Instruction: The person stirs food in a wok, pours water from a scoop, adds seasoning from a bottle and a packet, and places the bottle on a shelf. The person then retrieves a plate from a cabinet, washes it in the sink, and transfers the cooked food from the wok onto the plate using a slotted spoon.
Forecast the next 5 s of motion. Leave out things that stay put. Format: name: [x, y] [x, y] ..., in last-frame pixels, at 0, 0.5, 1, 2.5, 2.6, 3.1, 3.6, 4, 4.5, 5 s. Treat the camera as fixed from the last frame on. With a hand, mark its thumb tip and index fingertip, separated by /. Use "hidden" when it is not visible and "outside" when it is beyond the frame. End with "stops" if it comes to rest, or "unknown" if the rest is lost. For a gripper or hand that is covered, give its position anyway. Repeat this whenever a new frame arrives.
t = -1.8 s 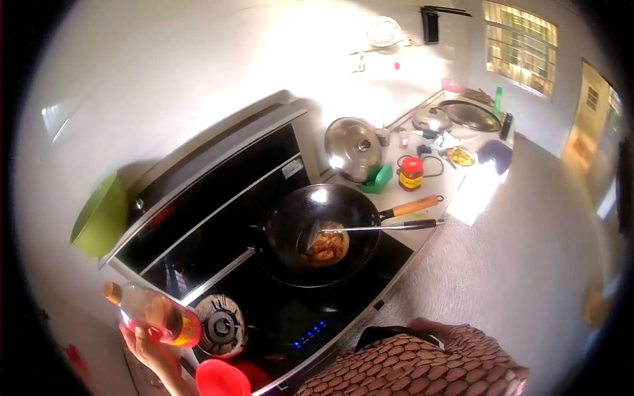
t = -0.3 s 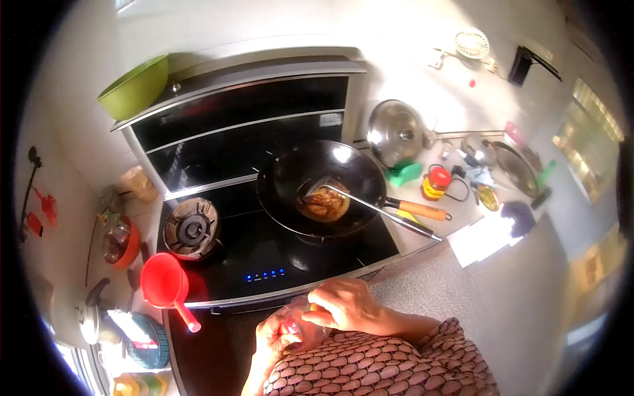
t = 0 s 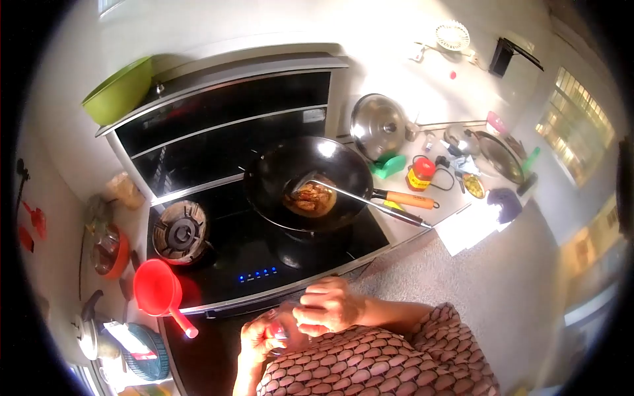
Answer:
soy sauce bottle with red label: [284, 330] [305, 324] [328, 315] [273, 286] [262, 279] [252, 265] [249, 259] [246, 256] [247, 247] [247, 239]
orange bottle cap: [334, 289] [362, 269] [385, 253] [368, 241] stops
long metal spatula: [361, 199] [361, 199] [361, 199] [374, 186] [378, 192] [387, 239] [395, 241] [396, 238] [400, 235] [403, 235]
left hand: [286, 342]/[278, 329] [304, 328]/[295, 320] [327, 323]/[313, 320] [268, 277]/[252, 275] [260, 260]/[245, 257] [265, 246]/[247, 241] [272, 242]/[253, 235] [276, 237]/[256, 228] [283, 232]/[263, 220] [290, 228]/[270, 216]
right hand: [299, 322]/[303, 312] [341, 315]/[324, 298] [385, 260]/[385, 246] [413, 226]/[406, 223] [426, 231]/[412, 230] [451, 263]/[422, 273] [453, 266]/[425, 274] [456, 266]/[428, 272] stops

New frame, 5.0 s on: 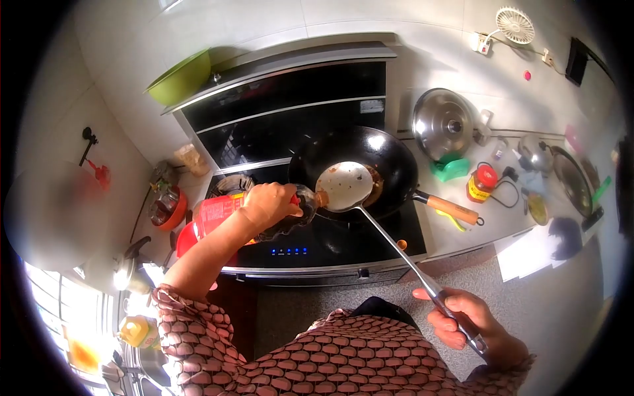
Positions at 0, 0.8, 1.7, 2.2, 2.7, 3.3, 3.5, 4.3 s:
soy sauce bottle with red label: [260, 214] [264, 209] [266, 209] [265, 212] [267, 218] [274, 284] [278, 298] [274, 296]
long metal spatula: [394, 246] [400, 244] [401, 247] [401, 250] [404, 250] [393, 217] [394, 207] [384, 191]
left hand: [301, 213]/[287, 198] [309, 210]/[294, 195] [310, 213]/[296, 197] [310, 215]/[297, 198] [311, 214]/[296, 200] [283, 277]/[270, 270] [286, 296]/[276, 287] [279, 295]/[272, 292]
right hand: [450, 303]/[420, 296] [455, 303]/[425, 296] [456, 306]/[426, 299] [458, 309]/[428, 303] [459, 307]/[430, 302] [418, 255]/[404, 253] [410, 250]/[400, 248] [406, 237]/[405, 213]

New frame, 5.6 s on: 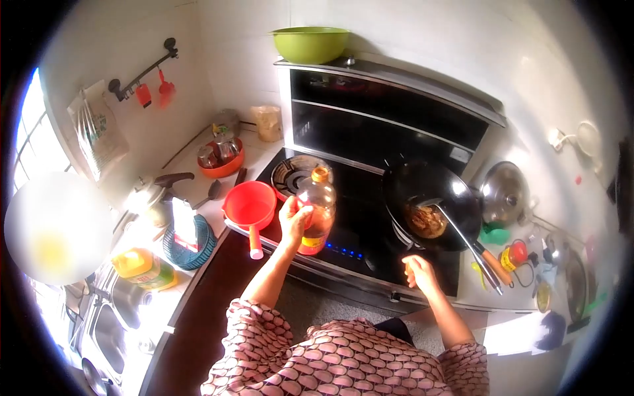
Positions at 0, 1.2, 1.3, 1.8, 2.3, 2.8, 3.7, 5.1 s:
soy sauce bottle with red label: [315, 213] [314, 200] stops
white and red seasoning pouch: [184, 225] [184, 225] [184, 225] [184, 225] [180, 221] [165, 219] [400, 231] [409, 241]
small white screw cap: hidden hidden hidden hidden hidden hidden [436, 254] [453, 258]
left hand: [310, 207]/[304, 209] [308, 195]/[301, 192] [308, 195]/[302, 193] [308, 197]/[299, 194] [206, 224]/[198, 214] [186, 219]/[167, 216] [384, 303]/[392, 289] [394, 272]/[387, 253]
right hand: [407, 262]/[406, 262] [299, 168]/[311, 158] [299, 168]/[306, 157] [297, 166]/[307, 149] [374, 250]/[372, 236] [370, 256]/[372, 241] [398, 264]/[386, 263] [457, 256]/[453, 251]

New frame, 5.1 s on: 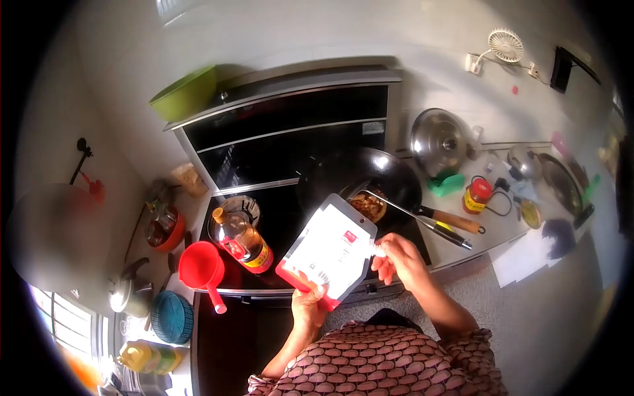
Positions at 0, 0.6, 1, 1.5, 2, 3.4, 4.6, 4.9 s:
long metal spatula: [408, 213] [404, 209] [400, 205] [401, 205] [419, 194] [422, 206] [395, 215] [394, 216]
white and red seasoning pouch: [329, 250] [289, 200] [325, 165] [324, 161] [342, 164] [350, 164] [299, 196] [313, 244]
left hand: [323, 288]/[315, 269] [289, 234]/[276, 219] [307, 188]/[300, 180] [307, 183]/[298, 175] [316, 179]/[311, 171] [331, 181]/[322, 175] [293, 230]/[289, 218] [302, 275]/[305, 265]
right hand: [381, 249]/[378, 243] [453, 239]/[462, 226] [452, 240]/[462, 223] [445, 241]/[448, 234] [452, 247]/[458, 250] [455, 258]/[463, 254] [431, 254]/[438, 240] [431, 259]/[427, 251]

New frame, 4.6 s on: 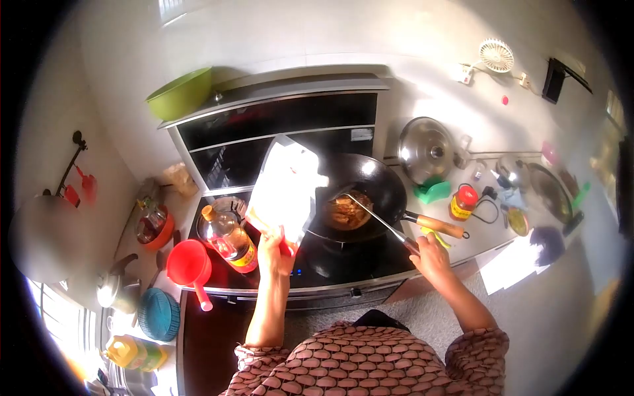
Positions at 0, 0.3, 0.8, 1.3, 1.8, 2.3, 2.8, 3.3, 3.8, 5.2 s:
long metal spatula: [379, 220] [378, 219] [388, 231] stops
white and red seasoning pouch: [284, 195] [297, 242] [304, 278] [310, 311] [361, 388] outside outside outside outside outside
small white screw cap: hidden hidden [336, 285] [345, 321] [412, 384] outside outside outside outside outside
left hand: [278, 229]/[275, 217] [285, 272]/[289, 263] [289, 304]/[295, 295] [306, 342]/[297, 336] outside outside outside outside outside outside
right hand: [414, 257]/[421, 243] [413, 260]/[409, 253] [333, 294]/[338, 282] [341, 319]/[346, 299] [401, 393]/[401, 376] outside [340, 395]/[340, 389] [351, 290]/[357, 292] [352, 289]/[355, 286] [349, 331]/[353, 333]

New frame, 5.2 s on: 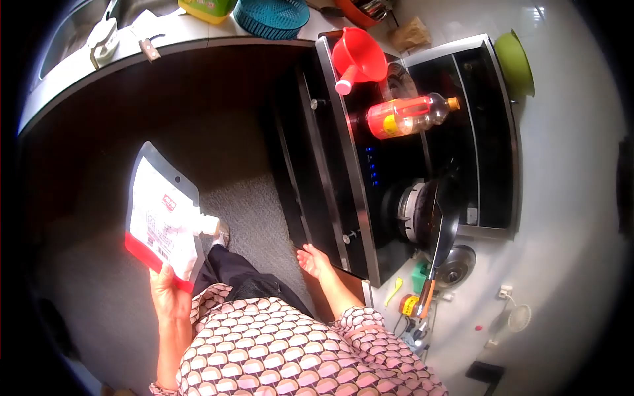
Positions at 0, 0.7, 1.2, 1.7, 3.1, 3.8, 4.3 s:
white and red seasoning pouch: [163, 216] [172, 220] [173, 220] [169, 220] [324, 298] [318, 280] [313, 258]
small white screw cap: [210, 225] [209, 225] [209, 224] [205, 223] [374, 290] [375, 274] [365, 245]
metal stove knob: [349, 238] [352, 236] [352, 237] [353, 237] [396, 283] stops
left hand: [166, 262]/[157, 240] [172, 256]/[164, 240] [174, 257]/[166, 242] [169, 257]/[162, 242] [298, 295]/[294, 276] [299, 294]/[294, 291] [297, 271]/[291, 262]
right hand: [310, 244]/[304, 247] [356, 239]/[347, 238] [355, 236]/[347, 238] [358, 237]/[346, 238] [360, 298]/[378, 278] [382, 275]/[371, 255] [369, 250]/[363, 229]

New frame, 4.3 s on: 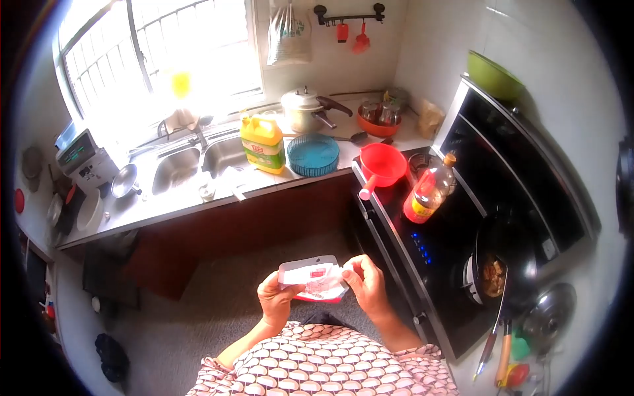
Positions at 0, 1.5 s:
white and red seasoning pouch: [312, 278] [372, 84]
small white screw cap: [347, 272] [389, 78]
left hand: [304, 286]/[296, 276] [365, 78]/[363, 80]
right hand: [343, 272]/[349, 265] [422, 188]/[427, 186]

